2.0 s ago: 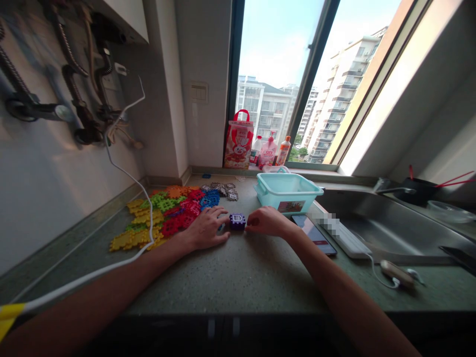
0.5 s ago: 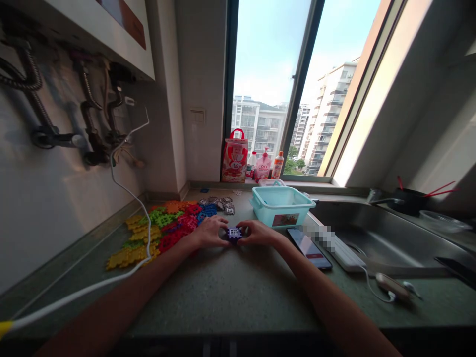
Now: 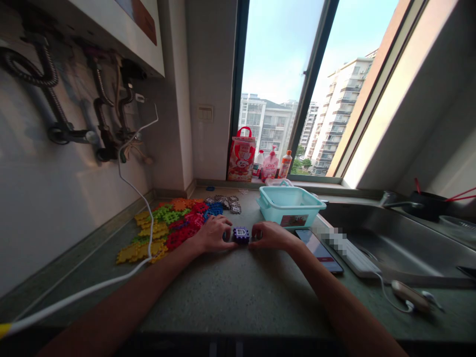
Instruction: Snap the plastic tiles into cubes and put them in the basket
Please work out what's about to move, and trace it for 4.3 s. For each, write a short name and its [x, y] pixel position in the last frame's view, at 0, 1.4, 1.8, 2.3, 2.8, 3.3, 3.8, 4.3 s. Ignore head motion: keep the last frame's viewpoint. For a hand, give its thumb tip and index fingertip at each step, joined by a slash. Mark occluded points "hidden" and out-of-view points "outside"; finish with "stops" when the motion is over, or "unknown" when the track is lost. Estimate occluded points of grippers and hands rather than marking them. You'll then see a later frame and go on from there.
purple plastic tile: hidden [234, 216] [241, 219] [243, 225] hidden hidden hidden hidden
left hand: [235, 246]/[227, 241] [232, 211]/[232, 213] [238, 211]/[238, 222] [242, 244]/[240, 219] [238, 244]/[239, 221] [237, 243]/[232, 241] stops
right hand: [250, 247]/[253, 239] [244, 230]/[240, 212] [247, 229]/[239, 214] [250, 233]/[244, 221] [250, 238]/[246, 226] [252, 242]/[255, 243] stops

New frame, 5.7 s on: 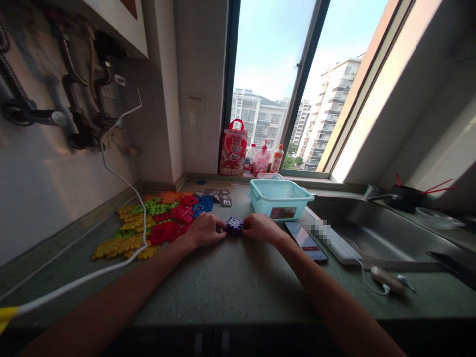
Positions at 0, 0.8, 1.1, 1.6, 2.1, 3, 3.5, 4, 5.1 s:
stack of purple plastic tiles: [234, 225] [234, 225] [234, 226] [235, 225] [228, 226] [282, 185] hidden hidden hidden
left hand: [225, 232]/[225, 233] [229, 229]/[224, 230] [227, 232]/[223, 232] [227, 231]/[222, 233] [214, 221]/[210, 227] [216, 222]/[211, 227] [222, 229]/[217, 232] [225, 232]/[225, 228] [185, 209]/[179, 201]
right hand: [244, 232]/[246, 233] [246, 226]/[245, 227] [248, 228]/[245, 228] [247, 225]/[242, 216] [232, 237]/[224, 224] [275, 192]/[275, 188] [275, 191]/[276, 191] [259, 181]/[256, 178] [232, 232]/[225, 229]

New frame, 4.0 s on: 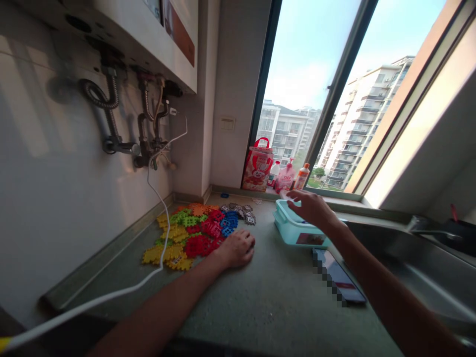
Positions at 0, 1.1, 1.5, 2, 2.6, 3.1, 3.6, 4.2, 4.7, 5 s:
blue plastic tile: hidden hidden hidden [244, 241] [247, 243] [247, 243] [253, 247] [250, 247] [251, 247] [260, 240]
blue plastic tile: hidden [219, 233] [219, 233] [230, 244] [239, 248] stops
left hand: [253, 252]/[252, 247] [215, 223]/[209, 214] [223, 230]/[221, 226] [223, 228]/[223, 230] [219, 225]/[218, 221] [231, 236]/[229, 229] [220, 240]/[222, 241] [213, 264]/[212, 252] [230, 244]/[234, 232] [235, 250]/[234, 237]
right hand: [290, 205]/[286, 200] [260, 253]/[252, 248] [261, 253]/[253, 248] [251, 253]/[247, 245] [254, 251]/[251, 246] [253, 251]/[247, 241] [250, 254]/[243, 241] [250, 254]/[242, 239] [248, 256]/[243, 247] [255, 246]/[257, 235]

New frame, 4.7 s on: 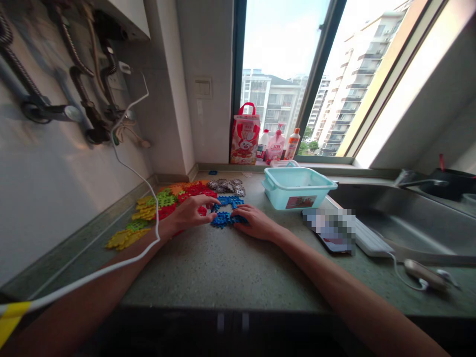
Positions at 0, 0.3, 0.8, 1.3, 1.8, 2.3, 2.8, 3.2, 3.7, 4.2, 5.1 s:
blue plastic tile: [238, 217] [247, 209] [246, 214] [234, 234] stops
blue plastic tile: [221, 219] [222, 216] [229, 227] [221, 218] [218, 219] [226, 217] [232, 217] [234, 220] [234, 230] [240, 225] hidden
blue plastic tile: hidden hidden hidden hidden hidden hidden hidden hidden hidden [248, 215] [246, 226]
left hand: [214, 216]/[218, 205] [221, 222]/[219, 209] [227, 235]/[231, 222] [219, 225]/[224, 218] [218, 225]/[218, 216] [224, 208]/[231, 214] [225, 207]/[229, 223] [228, 210]/[228, 226] [231, 242]/[229, 229] [214, 205]/[216, 203] [220, 208]/[218, 205]
right hand: [235, 226]/[230, 218] [242, 215]/[244, 206] [250, 214]/[248, 203] [238, 244]/[238, 232] [236, 232]/[233, 220] [236, 221]/[225, 207] [234, 227]/[229, 207] [236, 228]/[230, 210] [236, 239]/[232, 223] [255, 216]/[244, 209] [255, 239]/[234, 224]

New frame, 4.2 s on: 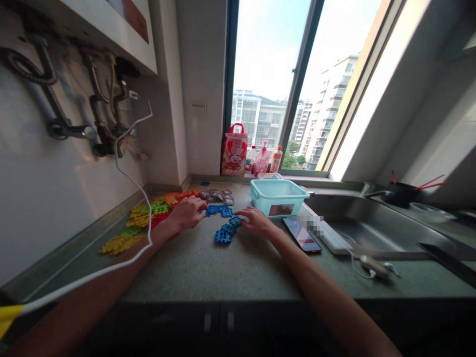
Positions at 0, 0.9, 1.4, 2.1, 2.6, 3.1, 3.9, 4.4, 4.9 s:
blue plastic tile: [235, 221] [233, 231] [235, 233] [237, 220] [236, 220] [235, 220] [237, 221] [245, 219] [243, 224]
left hand: [205, 211]/[207, 210] [211, 215]/[209, 212] [217, 234]/[221, 223] [220, 248]/[221, 231] [221, 244]/[221, 232] [216, 244]/[211, 241] [207, 217]/[207, 212] [212, 220]/[211, 218] [211, 221]/[211, 210]
right hand: [241, 221]/[232, 215] [240, 241]/[222, 228] [244, 241]/[224, 229] [239, 226]/[233, 214] [224, 243]/[223, 230] [232, 243]/[237, 239] [243, 227]/[236, 221] [245, 226]/[240, 213] [242, 230]/[237, 223]

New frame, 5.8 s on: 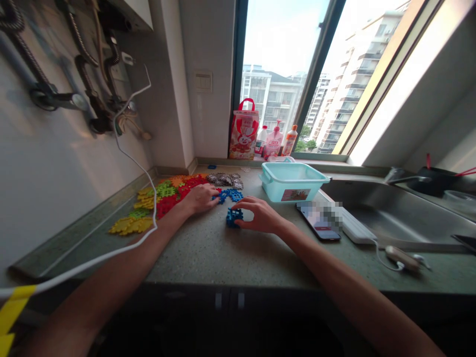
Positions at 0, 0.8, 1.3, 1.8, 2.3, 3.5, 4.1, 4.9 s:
blue plastic tile: [235, 214] [235, 204] [234, 199] [235, 212] [234, 215] hidden hidden hidden
blue plastic tile: [220, 198] [219, 199] [219, 200] [219, 200] [216, 201] [237, 198] [239, 203] [234, 214]
left hand: [220, 199]/[219, 197] [232, 196]/[228, 203] [231, 208]/[232, 194] [219, 199]/[219, 194] [220, 197]/[216, 199] [235, 209]/[231, 193] [236, 214]/[235, 198] [223, 230]/[217, 226]
right hand: [237, 221]/[231, 211] [239, 211]/[231, 197] [238, 209]/[238, 198] [239, 217]/[239, 209] [244, 205]/[239, 196] [241, 209]/[239, 196] [240, 214]/[237, 197] [245, 228]/[251, 225]

